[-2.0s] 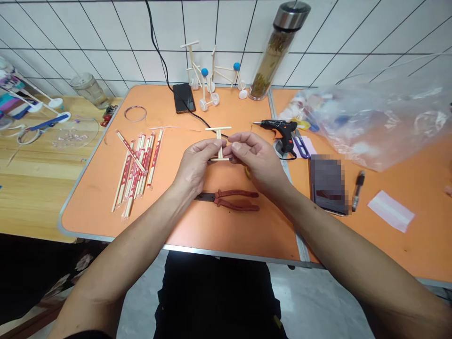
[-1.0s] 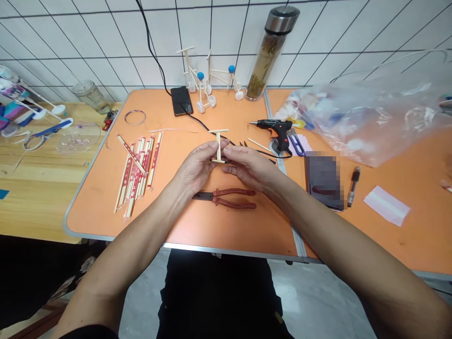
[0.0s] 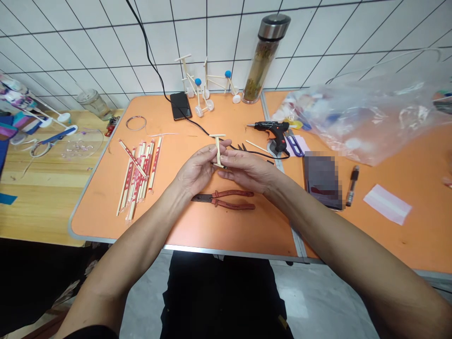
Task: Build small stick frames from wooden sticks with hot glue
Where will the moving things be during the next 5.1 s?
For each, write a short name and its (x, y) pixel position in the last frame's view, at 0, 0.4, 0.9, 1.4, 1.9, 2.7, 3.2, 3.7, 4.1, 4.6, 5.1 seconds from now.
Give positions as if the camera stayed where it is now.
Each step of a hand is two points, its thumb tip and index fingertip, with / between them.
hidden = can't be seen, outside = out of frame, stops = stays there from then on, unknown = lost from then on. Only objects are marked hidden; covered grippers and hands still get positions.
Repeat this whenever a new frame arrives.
H-shaped wooden stick frame: (218, 151) (219, 149) (216, 146) (205, 145) (211, 155) (212, 154) (202, 148) stops
black hot glue gun: (275, 131) (275, 131) (275, 131) (275, 131) (274, 130) (274, 108) (249, 114) (225, 143) (221, 146) stops
left hand: (222, 146)/(224, 152) (224, 145)/(226, 150) (226, 145)/(225, 150) (214, 137)/(211, 145) (219, 147)/(217, 153) (218, 150)/(218, 154) (204, 146)/(207, 150) (205, 146)/(208, 150) stops
right hand: (217, 159)/(215, 157) (218, 155)/(217, 157) (215, 155)/(218, 161) (272, 124)/(272, 124) (270, 137)/(284, 143) (274, 118)/(283, 121) (252, 126)/(258, 132) (228, 153)/(234, 148) stops

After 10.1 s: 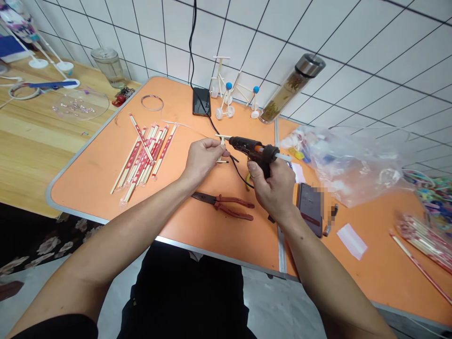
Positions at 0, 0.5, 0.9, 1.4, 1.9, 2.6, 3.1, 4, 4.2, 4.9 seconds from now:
H-shaped wooden stick frame: (222, 148) (223, 148) (223, 148) (223, 148) (224, 147) (224, 147) (214, 143) (215, 140) (216, 137) (233, 147)
black hot glue gun: (258, 153) (255, 153) (259, 152) (262, 152) (262, 152) (263, 152) (289, 136) (281, 147) (279, 149) (317, 157)
left hand: (226, 144)/(227, 150) (229, 145)/(228, 151) (228, 145)/(227, 150) (230, 144)/(226, 150) (232, 143)/(227, 150) (229, 144)/(227, 149) (223, 138)/(218, 142) (218, 136)/(217, 134) (217, 137)/(217, 135) (234, 156)/(230, 151)
right hand: (250, 164)/(251, 157) (249, 163)/(250, 156) (251, 162)/(253, 156) (253, 163)/(255, 154) (252, 162)/(253, 155) (252, 162)/(254, 156) (282, 140)/(285, 145) unknown

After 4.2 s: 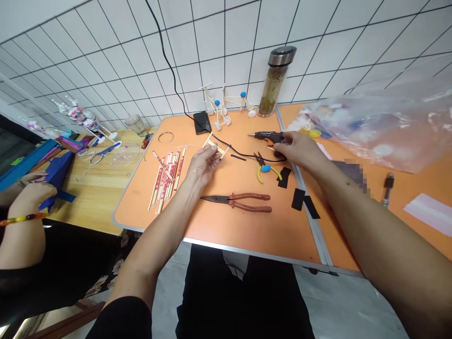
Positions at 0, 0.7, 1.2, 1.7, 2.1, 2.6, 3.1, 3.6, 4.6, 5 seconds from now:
H-shaped wooden stick frame: (215, 147) (231, 150) (249, 152) (251, 156) (252, 156) (251, 159) (250, 154) (245, 166) (218, 164) (213, 167)
left hand: (216, 146)/(216, 145) (235, 157)/(230, 154) (235, 158)/(233, 153) (239, 156)/(237, 156) (238, 156)/(237, 157) (240, 161)/(237, 163) (239, 161)/(236, 163) (241, 155)/(236, 155) (210, 160)/(210, 154) (204, 162)/(206, 162)
right hand: (274, 147)/(275, 143) (237, 153)/(245, 157) (252, 143)/(260, 149) (250, 144)/(261, 150) (251, 144)/(261, 150) (248, 147)/(257, 151) (245, 150)/(254, 153) (238, 162)/(249, 165) (244, 167)/(245, 167) (245, 168)/(244, 169)

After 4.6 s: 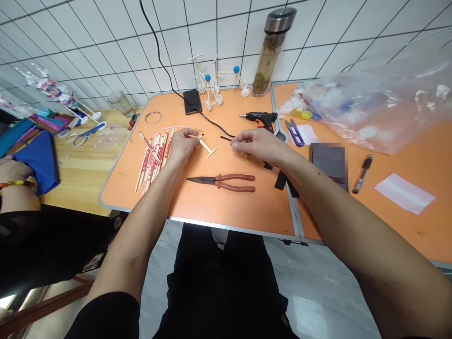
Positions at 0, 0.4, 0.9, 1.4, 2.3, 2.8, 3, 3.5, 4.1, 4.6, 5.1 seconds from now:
long bare wooden stick: (142, 168) (142, 168) (142, 168) (142, 168) (142, 168) (142, 168) (142, 168) (141, 165) (138, 156) (247, 118) (257, 81)
left hand: (198, 142)/(198, 135) (192, 144)/(195, 144) (187, 136)/(190, 140) (193, 132)/(194, 139) (151, 127)/(149, 125) (136, 175)/(134, 177) (138, 178)/(138, 182) (134, 181)/(137, 184) (142, 179)/(138, 180) (219, 148)/(216, 152) (205, 133)/(201, 136)
right hand: (232, 148)/(233, 149) (232, 150)/(232, 151) (232, 152)/(230, 154) (234, 149)/(230, 154) (251, 126)/(247, 129) (253, 129)/(249, 130) (252, 131)/(249, 130) (251, 134)/(246, 135) (237, 136)/(234, 140) (234, 118)/(241, 124) (242, 76)/(251, 88)

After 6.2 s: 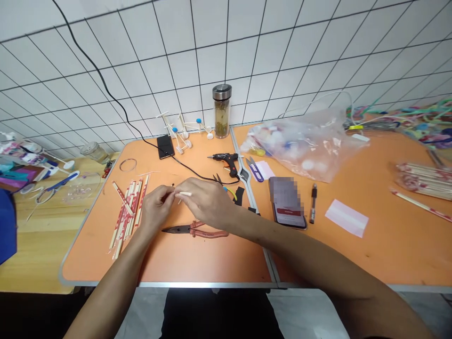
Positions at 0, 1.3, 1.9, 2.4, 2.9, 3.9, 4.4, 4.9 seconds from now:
long bare wooden stick: (184, 193) (186, 112) (185, 114) (185, 115) (184, 114) (169, 153) (182, 159) (208, 115)
left hand: (174, 192)/(174, 198) (184, 198)/(188, 200) (185, 200)/(188, 202) (186, 200)/(189, 202) (186, 202)/(190, 203) (173, 183)/(174, 190) (175, 184)/(176, 191) (172, 183)/(173, 184)
right hand: (177, 195)/(175, 201) (185, 117)/(186, 120) (185, 119)/(185, 122) (183, 120)/(184, 123) (181, 120)/(184, 123) (168, 157)/(179, 164) (181, 170)/(183, 179) (198, 126)/(197, 135)

